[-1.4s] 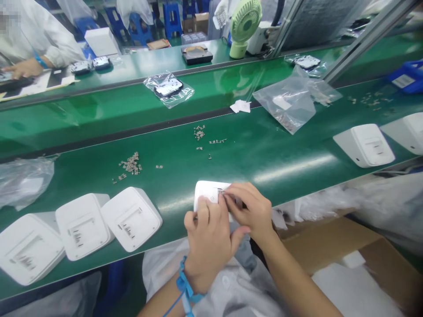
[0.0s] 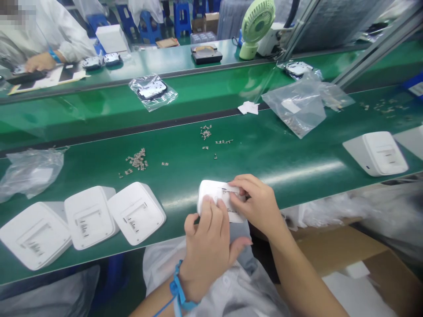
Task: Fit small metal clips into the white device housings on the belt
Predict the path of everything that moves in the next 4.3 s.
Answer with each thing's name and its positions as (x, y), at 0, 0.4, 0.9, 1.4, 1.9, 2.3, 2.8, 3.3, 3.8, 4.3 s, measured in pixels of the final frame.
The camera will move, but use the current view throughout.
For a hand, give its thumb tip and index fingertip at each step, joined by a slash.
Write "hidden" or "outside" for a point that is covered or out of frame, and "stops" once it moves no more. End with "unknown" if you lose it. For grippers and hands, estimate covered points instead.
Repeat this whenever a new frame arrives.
white device housing: (221, 200) (202, 199) (183, 188) stops
white device housing: (377, 153) (377, 153) (377, 153) (377, 143) (265, 185) (246, 195) (244, 194) (244, 192) (246, 194) (238, 192)
left hand: (246, 236)/(224, 203) (220, 220)/(203, 193) (192, 203)/(181, 184) (234, 225)/(234, 214) (272, 213)/(267, 190) (263, 218)/(251, 196) (264, 217)/(252, 197) (266, 211)/(254, 190) (266, 215)/(254, 194) (222, 223)/(208, 201)
right hand: (235, 190)/(229, 187) (217, 178)/(214, 178) (234, 155)/(229, 158) (397, 139)/(392, 141) (281, 184)/(276, 183) (263, 187)/(257, 189) (259, 188)/(254, 189) (259, 189)/(257, 187) (265, 188)/(258, 179) (255, 186)/(251, 185)

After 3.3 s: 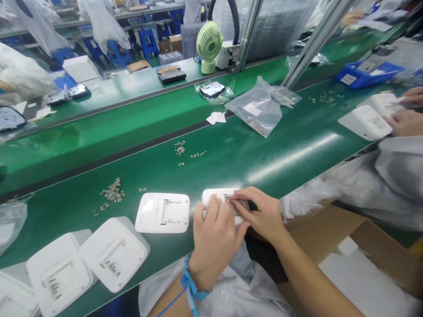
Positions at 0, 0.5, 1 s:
left hand: (245, 221)/(231, 201) (246, 225)/(232, 205) (205, 244)/(189, 224)

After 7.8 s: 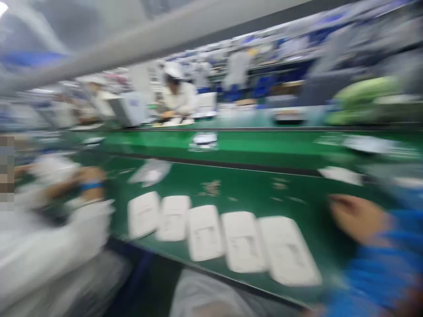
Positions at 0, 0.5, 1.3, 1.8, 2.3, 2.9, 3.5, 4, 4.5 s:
white device housing: (0, 0) (0, 0) outside outside outside (411, 310) (406, 308) (400, 303) (397, 306)

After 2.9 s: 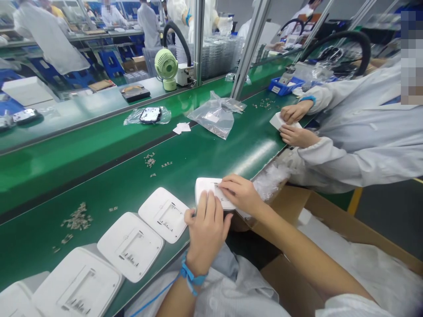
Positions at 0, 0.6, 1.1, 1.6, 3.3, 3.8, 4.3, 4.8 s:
white device housing: (165, 215) (165, 215) (165, 215) (165, 215) (152, 231) stops
white device housing: (215, 194) (214, 195) (212, 194) (213, 196) (178, 205) stops
white device housing: (284, 123) (284, 123) (284, 123) (284, 123) (284, 123) (284, 123) (241, 155) (221, 171)
left hand: (228, 212)/(219, 197) (227, 213)/(219, 197) (228, 215)/(220, 198) (229, 216)/(219, 199) (183, 250)/(164, 246) (177, 252)/(162, 248) (213, 262)/(205, 257) (234, 229)/(225, 212)

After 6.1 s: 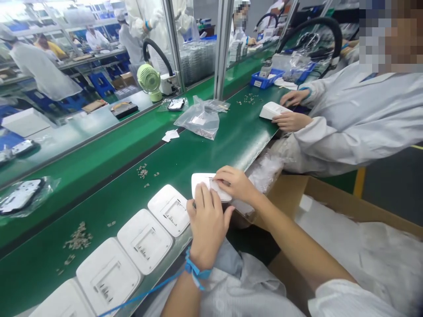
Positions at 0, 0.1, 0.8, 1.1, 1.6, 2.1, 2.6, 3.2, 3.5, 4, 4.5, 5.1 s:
white device housing: (170, 210) (170, 210) (170, 210) (170, 210) (168, 215) (163, 236) (145, 255) (136, 255) stops
white device housing: (210, 188) (209, 188) (207, 189) (207, 189) (205, 192) (194, 203) (174, 221) (174, 219) (174, 219) (172, 216) (187, 218) (187, 220)
left hand: (228, 205)/(213, 190) (228, 205)/(213, 190) (231, 206)/(212, 189) (231, 206)/(212, 190) (222, 218)/(197, 203) (209, 256)/(183, 240) (186, 260)/(173, 262) (188, 252)/(177, 258) (186, 254)/(175, 259) (170, 231)/(165, 211) (187, 235)/(177, 210) (191, 238)/(179, 214)
right hand: (217, 179)/(212, 182) (217, 179)/(211, 182) (216, 182)/(212, 184) (218, 180)/(211, 177) (211, 183)/(207, 177) (199, 203)/(202, 197) (171, 209)/(181, 206) (154, 177)/(153, 178) (150, 177)/(158, 173) (188, 225)/(186, 226) (197, 211)/(192, 213) (196, 211)/(195, 214)

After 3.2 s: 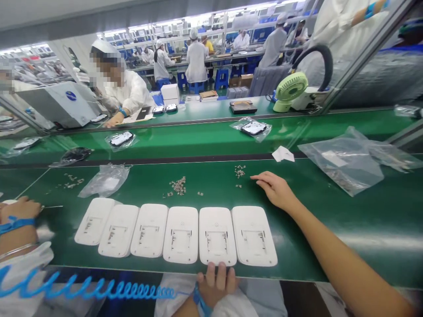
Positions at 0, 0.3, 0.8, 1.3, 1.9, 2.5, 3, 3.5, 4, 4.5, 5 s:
white device housing: (254, 235) (254, 235) (253, 229) (268, 247) (270, 249) (272, 250) (274, 250) (274, 251) (274, 253) (262, 243) (260, 249)
left hand: (238, 269)/(235, 268) (237, 270)/(233, 266) (262, 248)/(265, 225) (278, 271)/(279, 237) (282, 278)/(280, 243) (285, 278)/(282, 243) (285, 278)/(281, 243) (283, 277)/(280, 242) (283, 278)/(280, 243) (269, 259)/(267, 235) (215, 227)/(214, 209)
right hand: (257, 181)/(252, 181) (265, 182)/(267, 182) (284, 263)/(280, 260) (302, 259)/(289, 253) (302, 259)/(295, 259) (301, 261)/(293, 262) (302, 256)/(299, 246) (300, 256)/(297, 246) (301, 255)/(298, 244) (257, 196)/(254, 196) (246, 187)/(240, 189)

